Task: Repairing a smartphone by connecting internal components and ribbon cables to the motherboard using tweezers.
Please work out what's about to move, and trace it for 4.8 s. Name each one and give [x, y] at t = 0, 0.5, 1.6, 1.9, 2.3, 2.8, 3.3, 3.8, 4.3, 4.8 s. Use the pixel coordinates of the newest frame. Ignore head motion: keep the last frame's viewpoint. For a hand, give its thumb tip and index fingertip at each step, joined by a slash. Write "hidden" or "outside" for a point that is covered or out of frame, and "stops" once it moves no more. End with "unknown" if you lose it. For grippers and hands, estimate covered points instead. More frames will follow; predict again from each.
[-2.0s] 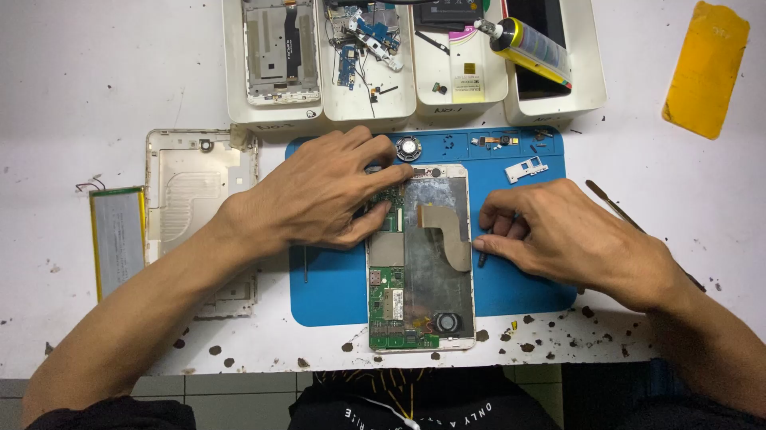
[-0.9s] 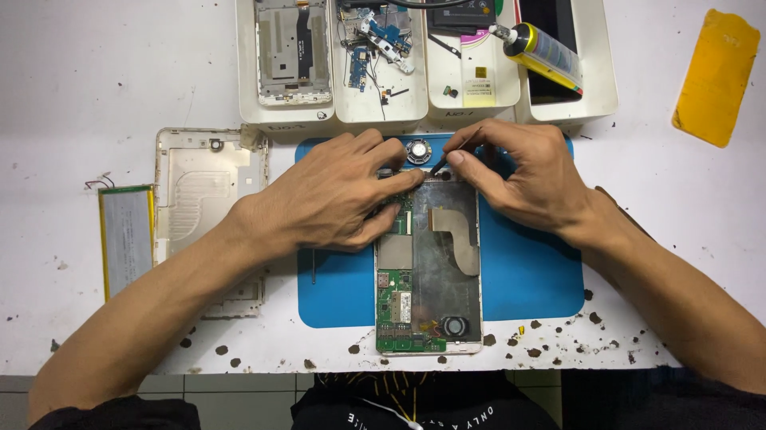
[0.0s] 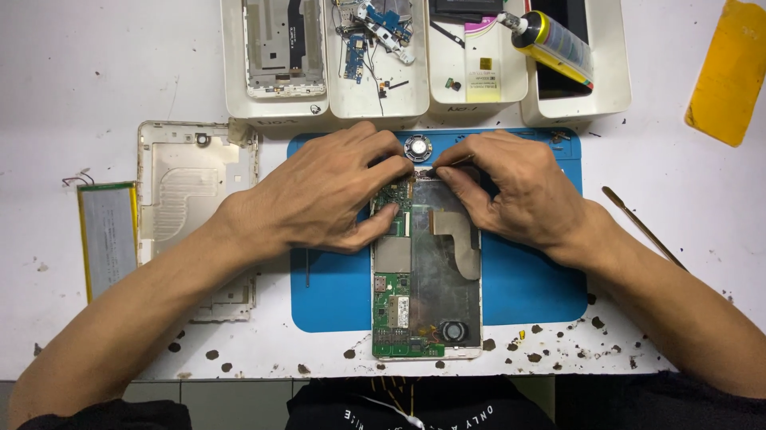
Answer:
right hand: [440, 170]/[444, 166] [440, 163]/[443, 155] [443, 156]/[448, 152] [426, 164]/[432, 159] [423, 166]/[427, 160] [428, 165]/[426, 163] [443, 160]/[441, 153] [424, 167]/[429, 167] [432, 164]/[429, 153] [426, 167]/[426, 161]

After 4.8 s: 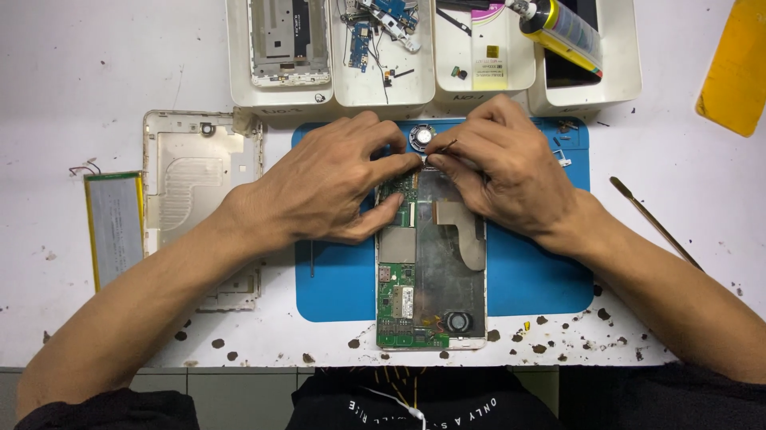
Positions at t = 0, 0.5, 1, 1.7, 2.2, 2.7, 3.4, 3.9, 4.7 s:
small black-handled screwdriver: [439, 150] [443, 147] [455, 145] [449, 147] [482, 128] [513, 213] [511, 212] [521, 209] [518, 207]
left hand: [401, 199]/[415, 159] [401, 199]/[416, 159] [402, 198]/[416, 158] [400, 198]/[416, 158] [404, 198]/[419, 156] [420, 210]/[421, 166] [418, 211]/[431, 164] [422, 203]/[422, 173] [429, 205]/[415, 177]
right hand: [431, 157]/[431, 150] [429, 160]/[434, 146] [441, 148]/[445, 142] [432, 153]/[440, 145] [476, 131]/[466, 123] [507, 232]/[505, 228] [505, 232]/[491, 215] [512, 222]/[499, 212] [515, 220]/[500, 205]

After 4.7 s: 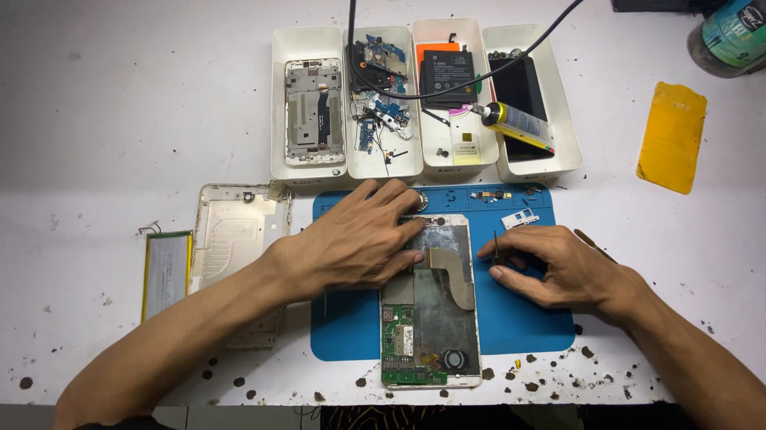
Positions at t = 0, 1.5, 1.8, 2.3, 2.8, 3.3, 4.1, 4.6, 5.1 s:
small black-handled screwdriver: [497, 253] [473, 213] [448, 198] [441, 208] [441, 209] [435, 211] stops
left hand: [423, 251]/[412, 231] [415, 261]/[417, 222] [418, 262]/[416, 223] [410, 258]/[413, 222] [405, 250]/[413, 220] [399, 246]/[408, 218] [399, 250]/[393, 222] [398, 261]/[391, 226] [371, 302]/[396, 228]
right hand: [495, 264]/[482, 253] [466, 222]/[460, 207] [448, 193]/[443, 194] [436, 210]/[433, 204] [438, 210]/[436, 205] [432, 210]/[427, 204] [428, 214]/[424, 208] stops

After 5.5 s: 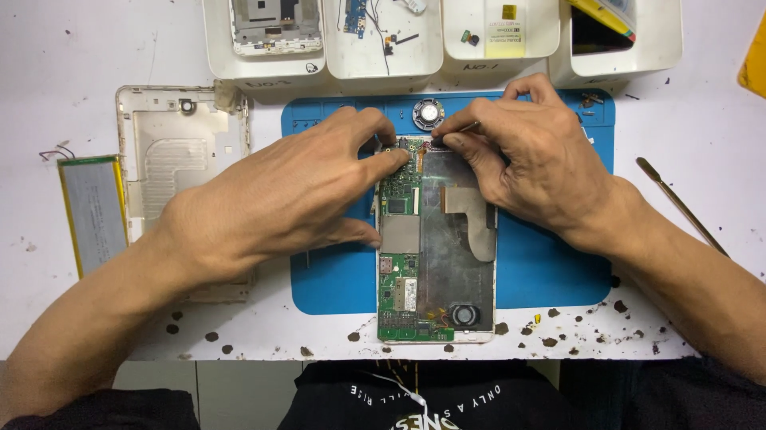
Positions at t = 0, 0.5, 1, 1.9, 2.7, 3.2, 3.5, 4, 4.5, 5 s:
small black-handled screwdriver: [454, 134] [455, 130] [450, 139] [573, 187] [576, 200] stops
thin metal pry tool: [687, 213] [687, 213] [687, 213] hidden [731, 177] [492, 151] [486, 146] [485, 147] [728, 166] [740, 191]
left hand: [372, 251]/[399, 160] [374, 252]/[397, 160] [372, 248]/[416, 144] [428, 219]/[436, 141] [427, 210]/[427, 147] [425, 212]/[427, 138] [412, 208]/[418, 143] [422, 211]/[428, 148] [431, 212]/[437, 145] [430, 214]/[439, 145]
right hand: [447, 138]/[444, 134] [449, 131]/[441, 129] [446, 139]/[442, 141] [569, 216]/[576, 166] [728, 176]/[697, 160] [509, 168]/[472, 133] [521, 160]/[474, 130] [544, 164]/[476, 129] [716, 156]/[703, 134] [721, 178]/[722, 159]

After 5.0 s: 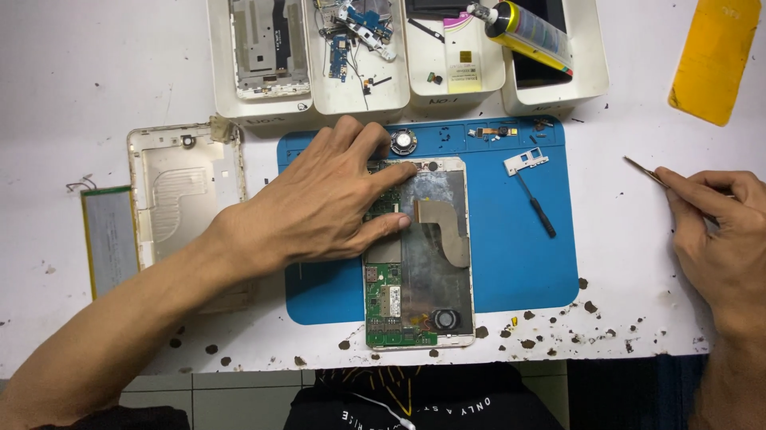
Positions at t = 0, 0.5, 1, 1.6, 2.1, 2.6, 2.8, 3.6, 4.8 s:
left hand: [407, 222]/[412, 163] [371, 259]/[380, 158] [361, 271]/[371, 168] [369, 284]/[372, 165] [396, 364]/[387, 310] [408, 349]/[390, 316] [415, 342]/[398, 312] [414, 344]/[390, 321] [372, 249]/[378, 208]
right hand: [669, 185]/[666, 168] [470, 188]/[453, 162] [460, 183]/[437, 159] [465, 183]/[434, 158] [467, 183]/[430, 159] [459, 179]/[429, 161] [460, 179]/[430, 162] [454, 180]/[430, 162] [454, 183]/[438, 160]

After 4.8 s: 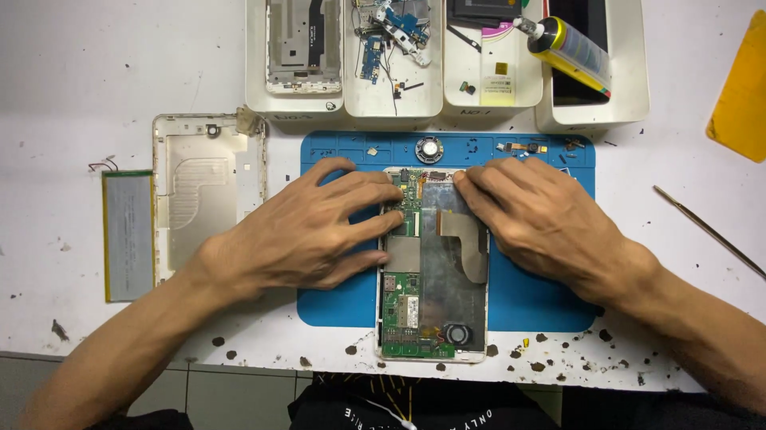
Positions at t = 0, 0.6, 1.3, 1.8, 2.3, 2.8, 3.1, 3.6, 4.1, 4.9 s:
left hand: [388, 259]/[398, 218] [388, 269]/[395, 215] [397, 264]/[395, 209] [381, 258]/[394, 210] [385, 263]/[392, 211] [373, 259]/[396, 253] [373, 258]/[395, 256] [381, 305]/[409, 291] [380, 319]/[403, 294] [377, 244]/[411, 173]
right hand: [477, 199]/[463, 174] [486, 188]/[460, 170] [434, 272]/[422, 194] [431, 280]/[420, 193] [438, 282]/[419, 188] [455, 272]/[444, 253] [443, 293]/[440, 272] [446, 363]/[443, 330] [448, 362]/[446, 346] [478, 372]/[488, 341]

